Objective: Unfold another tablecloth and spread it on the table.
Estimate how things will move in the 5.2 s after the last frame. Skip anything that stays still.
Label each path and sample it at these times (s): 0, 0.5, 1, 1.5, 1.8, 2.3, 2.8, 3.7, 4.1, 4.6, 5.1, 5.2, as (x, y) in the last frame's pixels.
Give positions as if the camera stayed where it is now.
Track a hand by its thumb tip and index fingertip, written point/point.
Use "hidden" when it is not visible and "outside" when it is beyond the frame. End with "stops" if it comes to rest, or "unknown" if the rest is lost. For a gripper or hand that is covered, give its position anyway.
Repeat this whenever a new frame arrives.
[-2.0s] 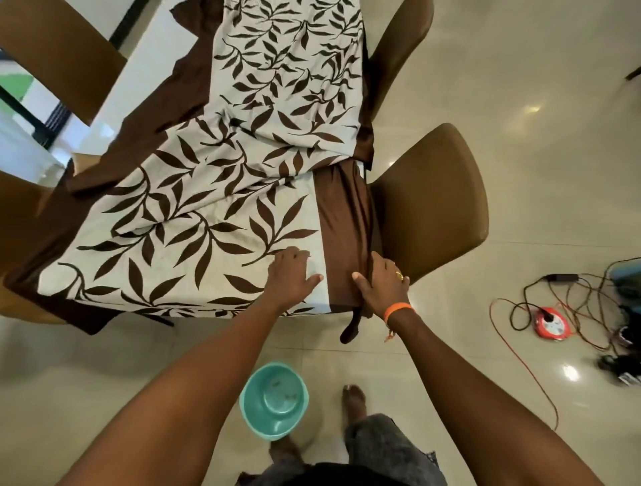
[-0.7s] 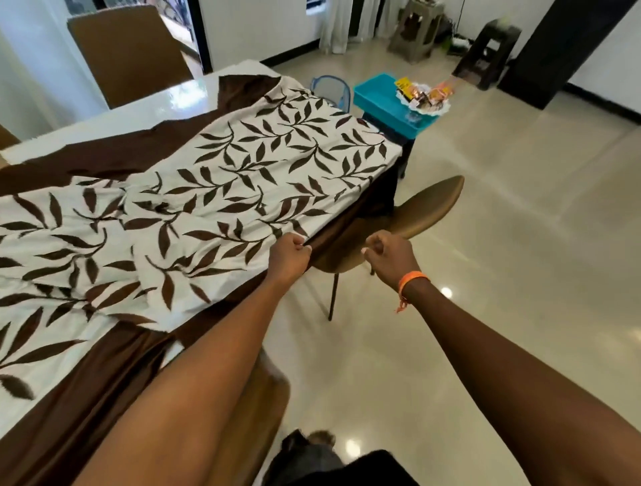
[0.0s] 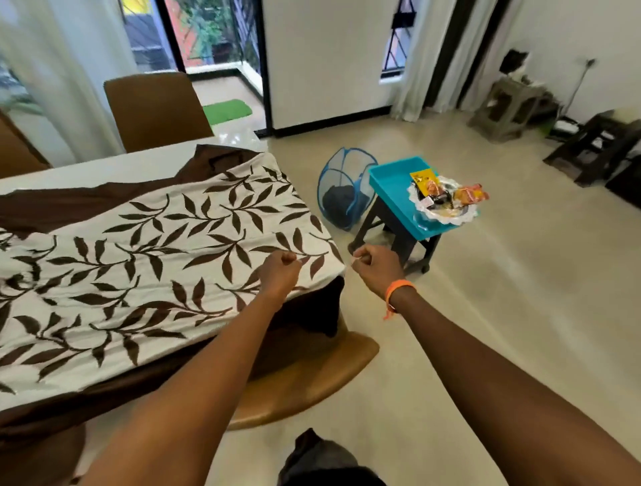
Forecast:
brown and white leaf-print tablecloth: (130, 271) (130, 271) (130, 271) (190, 197) (166, 203) (171, 183) (173, 171) (176, 166) (178, 161) (174, 167) (180, 179) (184, 191)
left hand: (299, 260)/(297, 260) (336, 202)/(337, 206) (311, 175)/(308, 179) (253, 167)/(244, 173) (238, 167)/(226, 174) (239, 162)/(225, 169) (269, 146)/(248, 152) (266, 140)/(248, 155) (267, 151)/(243, 171) (273, 186)/(266, 205) (314, 262)/(309, 278) (320, 266)/(319, 272)
right hand: (354, 262)/(354, 258) (382, 188)/(380, 186) (342, 151)/(338, 151) (265, 140)/(264, 142) (226, 143)/(220, 141) (226, 134)/(221, 138) (258, 126)/(258, 125) (254, 125)/(252, 125) (249, 143)/(230, 139) (253, 155)/(234, 153) (288, 221)/(263, 225) (302, 235)/(278, 242)

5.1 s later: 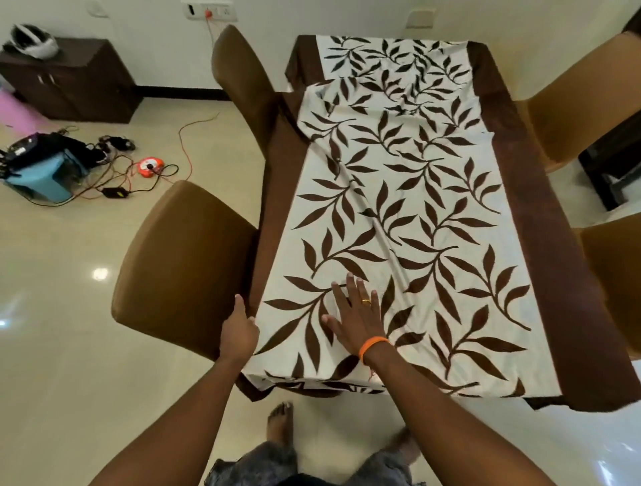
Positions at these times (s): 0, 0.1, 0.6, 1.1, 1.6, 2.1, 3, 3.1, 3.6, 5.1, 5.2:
brown and white leaf-print tablecloth: (406, 195) (378, 191) (355, 191) (348, 191) (342, 190) (341, 186) (414, 177) (414, 177) (414, 177) (403, 214) (411, 210)
left hand: (245, 317)/(236, 304) (237, 322)/(237, 321) (218, 380)/(208, 379) (230, 331)/(231, 337) (234, 366)/(229, 367) (238, 352)/(243, 332) (96, 157)/(102, 157) (102, 148)/(109, 149) (177, 79)/(180, 82) (254, 90)/(257, 94) (257, 87)/(265, 80)
right hand: (314, 313)/(324, 281) (286, 323)/(295, 289) (254, 348)/(268, 335) (261, 348)/(271, 311) (260, 371)/(273, 327) (248, 347)/(262, 323) (171, 182)/(184, 181) (181, 169)/(191, 170) (211, 121)/(213, 130) (243, 151)/(241, 155) (251, 142)/(251, 146)

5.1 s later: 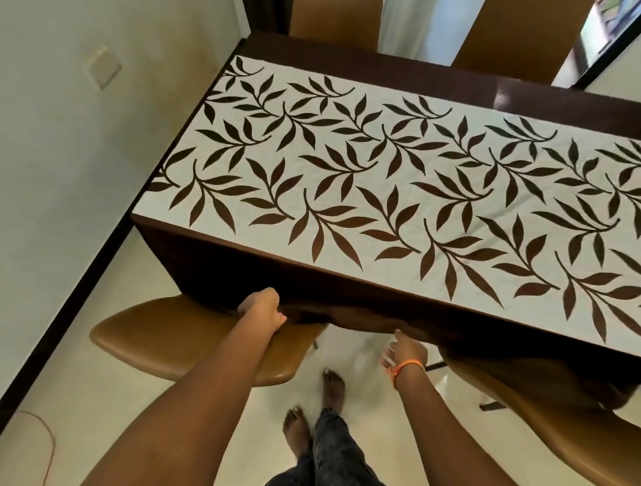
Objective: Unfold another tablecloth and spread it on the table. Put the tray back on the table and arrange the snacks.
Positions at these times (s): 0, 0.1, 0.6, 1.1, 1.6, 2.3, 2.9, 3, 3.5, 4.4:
left hand: (280, 296)/(264, 298) (281, 289)/(258, 276) (325, 285)/(325, 258) (315, 272)/(312, 258) (195, 257)/(196, 244) (49, 213)/(55, 208) (180, 253)/(187, 242) (230, 263)/(236, 249) (634, 395)/(627, 376) outside
right hand: (396, 334)/(393, 341) (405, 316)/(408, 317) (396, 289)/(411, 278) (356, 279)/(362, 268) (262, 259)/(268, 259) (123, 199)/(131, 196) (269, 276)/(276, 272) (322, 301)/(328, 298) outside outside

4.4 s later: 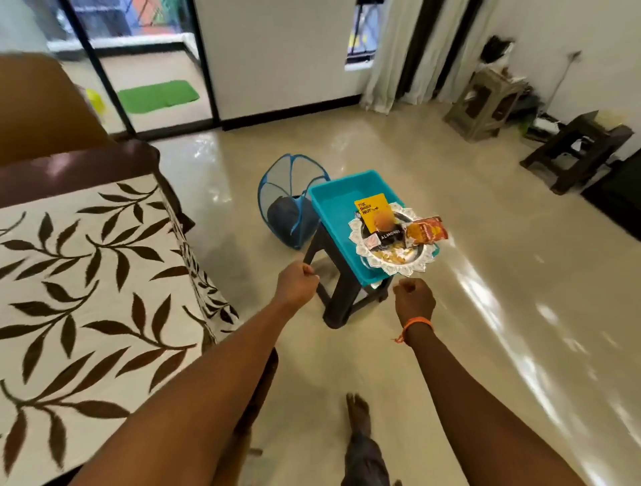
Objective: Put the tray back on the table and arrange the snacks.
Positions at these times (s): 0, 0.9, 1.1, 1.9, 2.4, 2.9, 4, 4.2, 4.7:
ornate silver tray: (394, 241) (388, 239) (387, 237) (305, 218) outside outside outside outside outside
left hand: (316, 275)/(313, 270) (364, 246)/(361, 241) (362, 251)/(361, 245) (275, 261)/(271, 252) outside unknown
right hand: (397, 285)/(399, 283) (418, 251)/(417, 252) (418, 247)/(417, 247) (350, 215)/(348, 208) (105, 390)/(103, 384) outside outside outside outside

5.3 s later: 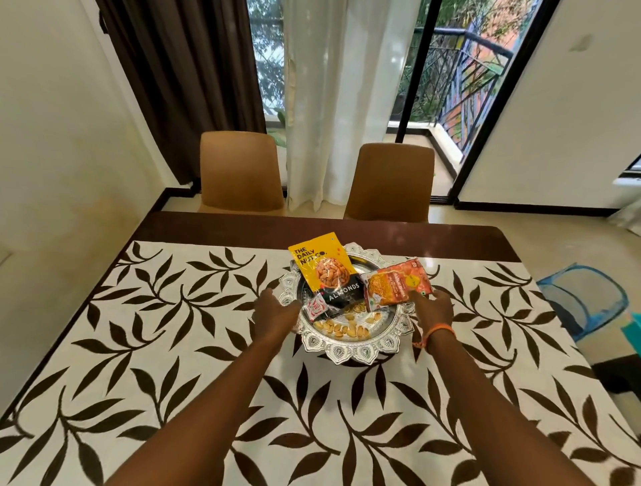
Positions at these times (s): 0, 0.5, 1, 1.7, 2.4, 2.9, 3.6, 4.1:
yellow and black almond packet: (329, 271) (329, 270) (325, 250) (322, 257) stops
orange snack packet: (398, 283) (403, 254) (387, 257) (379, 248) stops
small pink and white sachet: (316, 306) (316, 306) (316, 306) (323, 303) (334, 301) (364, 253) (361, 279) (361, 279)
handful of golden raisins: (345, 328) (345, 328) (345, 328) (345, 328) (345, 328) (345, 328) (345, 328) (340, 314)
left hand: (300, 300)/(278, 292) (314, 260)/(289, 260) (295, 232)/(296, 232) (322, 295)/(313, 292) (340, 303)/(329, 305) (303, 314)/(309, 305) (314, 319)/(318, 314) (314, 324)/(316, 313)
right hand: (408, 290)/(418, 293) (414, 251)/(417, 252) (399, 247)/(400, 246) (370, 275)/(381, 263) (336, 303)/(336, 302) (365, 258)/(367, 248) (320, 319)/(321, 308) (370, 312)/(363, 301)

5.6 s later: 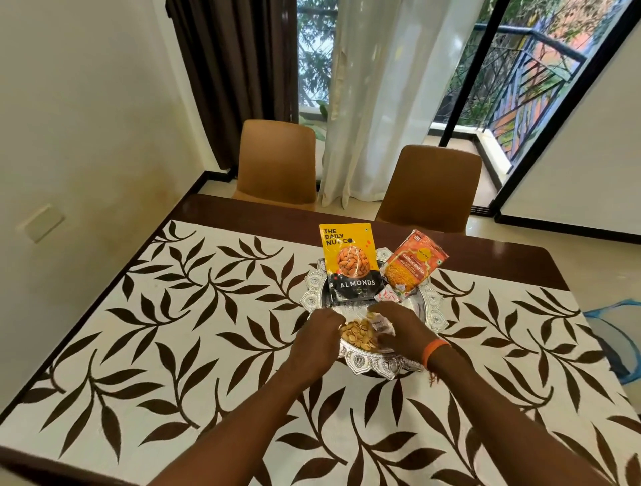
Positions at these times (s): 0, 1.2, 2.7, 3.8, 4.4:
handful of golden raisins: (359, 335) (352, 322) (314, 320) (336, 317) (335, 310)
left hand: (338, 329)/(342, 320) (341, 294)/(371, 296) (313, 301)/(318, 304) (332, 298)/(346, 301) (339, 293)/(335, 293)
right hand: (376, 338)/(367, 308) (348, 310)/(340, 301) (357, 337)/(331, 320) (352, 309)/(353, 302) (378, 294)/(370, 284)

